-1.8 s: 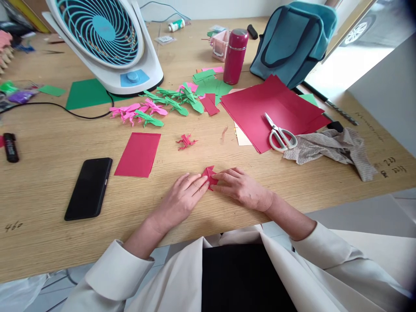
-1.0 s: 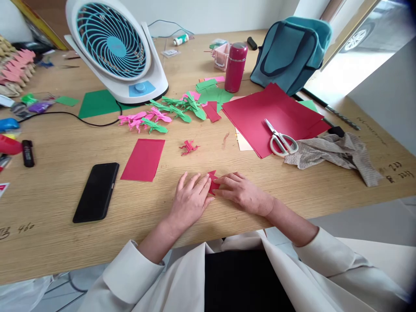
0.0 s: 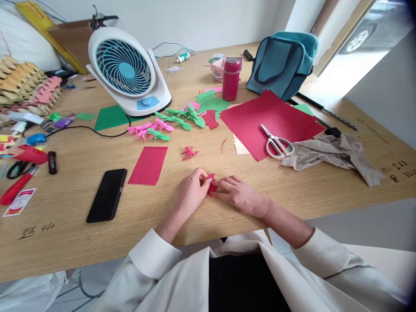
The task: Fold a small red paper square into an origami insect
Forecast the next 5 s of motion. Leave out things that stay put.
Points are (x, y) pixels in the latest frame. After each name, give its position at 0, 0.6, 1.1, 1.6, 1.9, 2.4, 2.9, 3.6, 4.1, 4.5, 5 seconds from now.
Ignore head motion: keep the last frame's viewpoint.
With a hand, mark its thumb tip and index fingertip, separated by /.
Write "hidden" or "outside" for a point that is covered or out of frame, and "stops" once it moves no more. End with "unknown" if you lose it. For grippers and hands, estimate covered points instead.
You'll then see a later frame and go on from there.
partly folded red origami paper: (211, 185) (213, 186) (205, 180) (209, 179) (209, 180) (210, 179) (211, 178) (212, 174) (209, 176) (202, 168) (201, 166)
left hand: (208, 180)/(207, 181) (214, 180)/(212, 184) (203, 173)/(204, 177) (206, 172)/(207, 177) (204, 172)/(207, 177) (204, 173)/(203, 181) (207, 173)/(203, 181) (204, 171)/(204, 176) (212, 178)/(208, 180) (206, 170)/(205, 171) (205, 170)/(205, 170)
right hand: (221, 199)/(209, 194) (214, 179)/(215, 178) (202, 169)/(208, 171) (205, 166)/(211, 171) (205, 166)/(211, 170) (205, 166)/(211, 170) (207, 166)/(213, 170) (211, 161)/(217, 164) (207, 166)/(212, 168) (205, 168)/(212, 173) (200, 178)/(203, 178)

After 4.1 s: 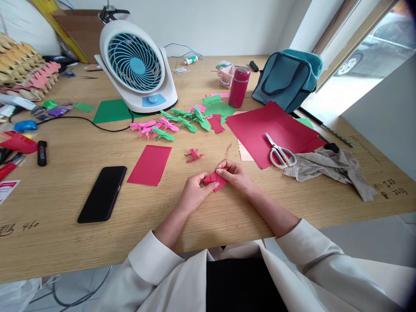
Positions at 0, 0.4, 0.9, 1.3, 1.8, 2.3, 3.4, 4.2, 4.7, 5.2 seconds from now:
partly folded red origami paper: (216, 180) (209, 172) (209, 170) (209, 174) (210, 179) (209, 179) (205, 176) (206, 184) (206, 183) (204, 179)
left hand: (219, 183)/(213, 184) (214, 175)/(211, 175) (212, 174)/(211, 174) (207, 171)/(205, 176) (210, 172)/(203, 182) (210, 173)/(204, 178) (204, 173)/(200, 173) (210, 177)/(204, 174) (211, 179)/(212, 179) (196, 164)/(205, 171)
right hand: (216, 170)/(219, 172) (214, 172)/(219, 178) (209, 183)/(210, 182) (207, 184)/(212, 184) (206, 184)/(213, 187) (204, 185)/(212, 185) (206, 193)/(214, 192) (213, 176)/(210, 175) (214, 181)/(214, 177) (213, 176)/(214, 174)

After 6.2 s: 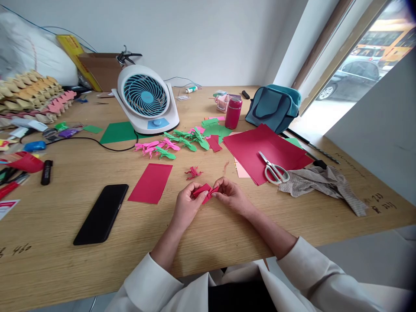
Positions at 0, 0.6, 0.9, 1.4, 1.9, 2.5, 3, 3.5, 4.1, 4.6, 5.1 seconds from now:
partly folded red origami paper: (203, 192) (208, 189) (209, 188) (208, 189) (207, 188) (208, 186) stops
left hand: (207, 191)/(205, 191) (210, 192)/(203, 184) (210, 191)/(208, 187) (208, 190)/(205, 191) (209, 191)/(205, 180) (209, 192)/(208, 186) (211, 194)/(211, 190) (213, 197)/(212, 191) (212, 195)/(213, 189) stops
right hand: (212, 194)/(215, 190) (217, 189)/(218, 191) (218, 189)/(218, 192) (214, 195)/(215, 196) (213, 196)/(215, 195) (214, 191)/(217, 192) (214, 189)/(217, 189) (214, 189)/(217, 189) (215, 189)/(219, 186) (216, 188)/(220, 183) (213, 191)/(216, 194)

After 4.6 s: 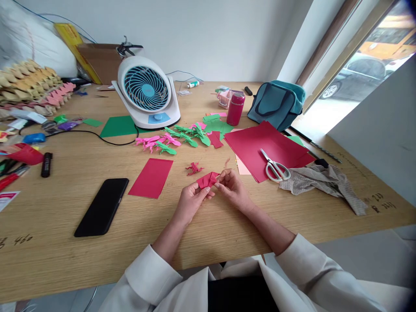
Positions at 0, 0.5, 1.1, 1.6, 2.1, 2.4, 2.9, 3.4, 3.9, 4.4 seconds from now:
right hand: (216, 184)/(220, 179) (214, 187)/(217, 190) (213, 189)/(219, 191) (214, 188)/(217, 190) (214, 187)/(217, 191) (214, 186)/(217, 190) (214, 185)/(218, 190) (215, 183)/(218, 189) (215, 184)/(217, 189) (211, 189)/(216, 193)

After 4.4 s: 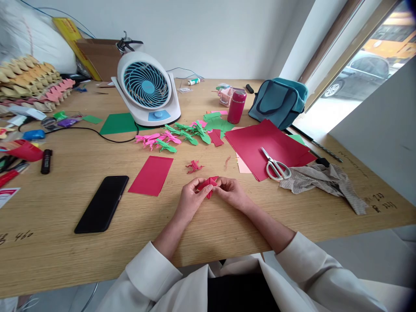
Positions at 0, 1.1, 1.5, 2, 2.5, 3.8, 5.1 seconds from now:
left hand: (213, 185)/(212, 184) (211, 185)/(208, 190) (211, 185)/(208, 189) (210, 184)/(207, 188) (208, 182)/(204, 187) (205, 181)/(201, 187) (211, 184)/(208, 187)

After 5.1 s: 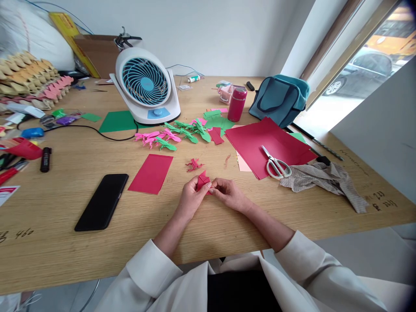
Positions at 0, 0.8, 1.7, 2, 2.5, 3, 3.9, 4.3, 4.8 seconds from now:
partly folded red origami paper: (203, 180) (209, 178) stops
left hand: (211, 183)/(208, 186) (208, 182)/(203, 183) (205, 187)/(213, 182) (208, 188)/(213, 184) (209, 188)/(214, 189) (213, 189)/(217, 187) (213, 188)/(214, 188) (212, 188)/(213, 189) (210, 185)/(211, 187)
right hand: (208, 190)/(212, 193) (210, 184)/(213, 185) (214, 180)/(214, 182) (215, 181)/(214, 181) (215, 180)/(214, 180) (214, 181)/(215, 184) (216, 180)/(217, 185) (216, 181)/(217, 185) (215, 185)/(216, 186)

